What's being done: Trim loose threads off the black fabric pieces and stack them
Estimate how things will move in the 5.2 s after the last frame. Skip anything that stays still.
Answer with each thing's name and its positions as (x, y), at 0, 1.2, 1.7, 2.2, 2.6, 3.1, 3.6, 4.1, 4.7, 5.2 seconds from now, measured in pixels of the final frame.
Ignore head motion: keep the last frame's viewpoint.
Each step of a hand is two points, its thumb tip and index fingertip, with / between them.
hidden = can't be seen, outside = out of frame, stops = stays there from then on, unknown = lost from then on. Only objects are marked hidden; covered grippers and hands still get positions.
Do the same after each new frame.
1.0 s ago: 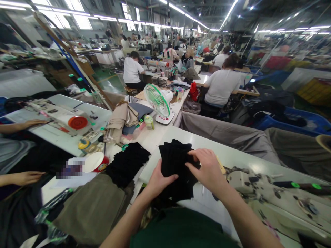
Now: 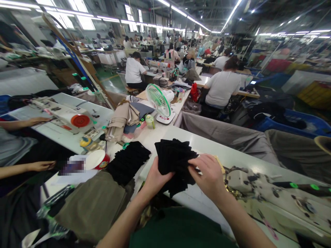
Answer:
left hand: (172, 171)/(166, 158) (168, 171)/(163, 155) (170, 172)/(165, 155) (170, 172)/(166, 154) (169, 172)/(165, 155) (165, 171)/(162, 155) (165, 169)/(162, 152) (164, 170)/(162, 153) (169, 170)/(165, 152) (171, 174)/(170, 153)
right hand: (191, 164)/(188, 164) (187, 168)/(184, 169) (187, 163)/(185, 163) (187, 163)/(186, 156) (187, 166)/(184, 167) (185, 172)/(187, 175) (186, 170)/(184, 173) (187, 162)/(185, 149) (186, 166)/(181, 164) (185, 165)/(182, 160)

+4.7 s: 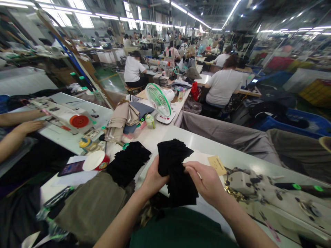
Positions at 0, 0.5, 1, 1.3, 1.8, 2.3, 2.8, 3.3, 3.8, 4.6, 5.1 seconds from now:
stack of black fabric pieces: (176, 169) (179, 170) (179, 170) (179, 169) (179, 170) (179, 171) (178, 172) (181, 180) (181, 181) (185, 184) (181, 182)
left hand: (170, 172)/(166, 154) (172, 176)/(171, 155) (171, 175)/(170, 154) (170, 173)/(169, 153) (170, 174)/(168, 153) (168, 175)/(166, 155) (169, 175)/(166, 155) (173, 182)/(172, 159) (174, 179)/(171, 156) (172, 181)/(176, 157) (169, 177)/(172, 154)
right hand: (188, 170)/(183, 168) (186, 168)/(183, 163) (189, 168)/(185, 170) (188, 170)/(184, 160) (187, 170)/(183, 168) (193, 168)/(191, 158) (192, 169)/(186, 166) (187, 166)/(186, 159) (187, 171)/(186, 172) (190, 167)/(187, 167) (191, 174)/(189, 168)

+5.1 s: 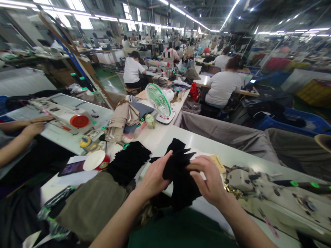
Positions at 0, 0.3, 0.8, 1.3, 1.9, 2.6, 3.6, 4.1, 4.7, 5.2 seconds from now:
stack of black fabric pieces: (181, 178) (182, 178) (184, 178) (198, 189) (288, 234) (173, 189) (160, 160) (209, 174) outside outside
left hand: (169, 174)/(173, 151) (169, 175)/(177, 154) (172, 174)/(176, 149) (184, 182)/(195, 167) (286, 230)/(271, 204) (170, 184)/(165, 180) (159, 158)/(154, 159) (205, 175)/(198, 165) outside/(291, 228) outside
right hand: (190, 170)/(189, 164) (187, 167)/(187, 160) (190, 165)/(188, 166) (202, 169)/(202, 166) outside (194, 159)/(191, 158) (195, 144)/(194, 144) (224, 160)/(223, 156) outside outside

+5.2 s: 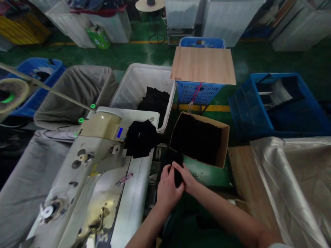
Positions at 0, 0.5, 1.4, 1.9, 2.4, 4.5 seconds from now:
stack of black fabric pieces: (172, 164) (195, 144) (186, 137) hidden hidden hidden
left hand: (180, 181)/(176, 166) (184, 164)/(181, 155) (167, 185)/(163, 179) (160, 225)/(154, 210) outside outside
right hand: (173, 164)/(174, 163) (195, 139)/(200, 138) (180, 142)/(183, 142) unknown

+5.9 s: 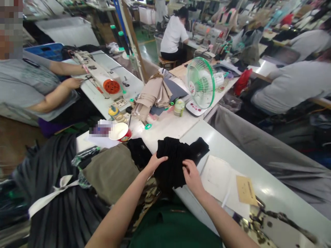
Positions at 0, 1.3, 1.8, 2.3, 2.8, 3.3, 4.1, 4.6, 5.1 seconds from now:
stack of black fabric pieces: (172, 163) (169, 159) (186, 163) (187, 163) (201, 181) (200, 182) (201, 175) (200, 175) (205, 187)
left hand: (167, 157)/(165, 152) (165, 163)/(162, 155) (155, 147)/(145, 139) (191, 171)/(185, 156) (201, 191)/(196, 172) (196, 189)/(189, 167) (193, 184)/(183, 163) (190, 184)/(181, 163) (194, 193)/(186, 171)
right hand: (184, 167)/(180, 164) (172, 167)/(179, 156) (186, 168)/(192, 158) (189, 194)/(188, 174) (207, 218)/(198, 226) (231, 212)/(231, 206) (232, 232)/(224, 236) (220, 233)/(219, 236) (231, 223)/(236, 212)

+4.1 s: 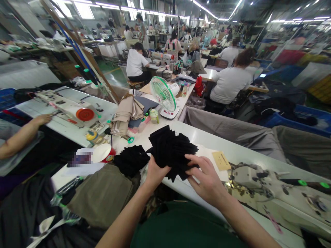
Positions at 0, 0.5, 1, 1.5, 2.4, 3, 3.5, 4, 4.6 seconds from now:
stack of black fabric pieces: (171, 152) (171, 152) (174, 156) (172, 154) (171, 157) (172, 162) (176, 166) (179, 168) (179, 168)
left hand: (170, 163)/(160, 151) (169, 163)/(159, 152) (171, 166)/(163, 155) (170, 165)/(161, 154) (169, 167)/(161, 156) (170, 168)/(163, 155) (177, 170)/(169, 153) (179, 172)/(172, 154) (179, 172)/(173, 153)
right hand: (191, 172)/(186, 175) (185, 176)/(184, 176) (187, 165)/(185, 155) (186, 173)/(184, 175) (187, 172)/(184, 170) (190, 167)/(185, 164) (188, 167)/(183, 168) (191, 164)/(186, 165) (188, 163)/(185, 166)

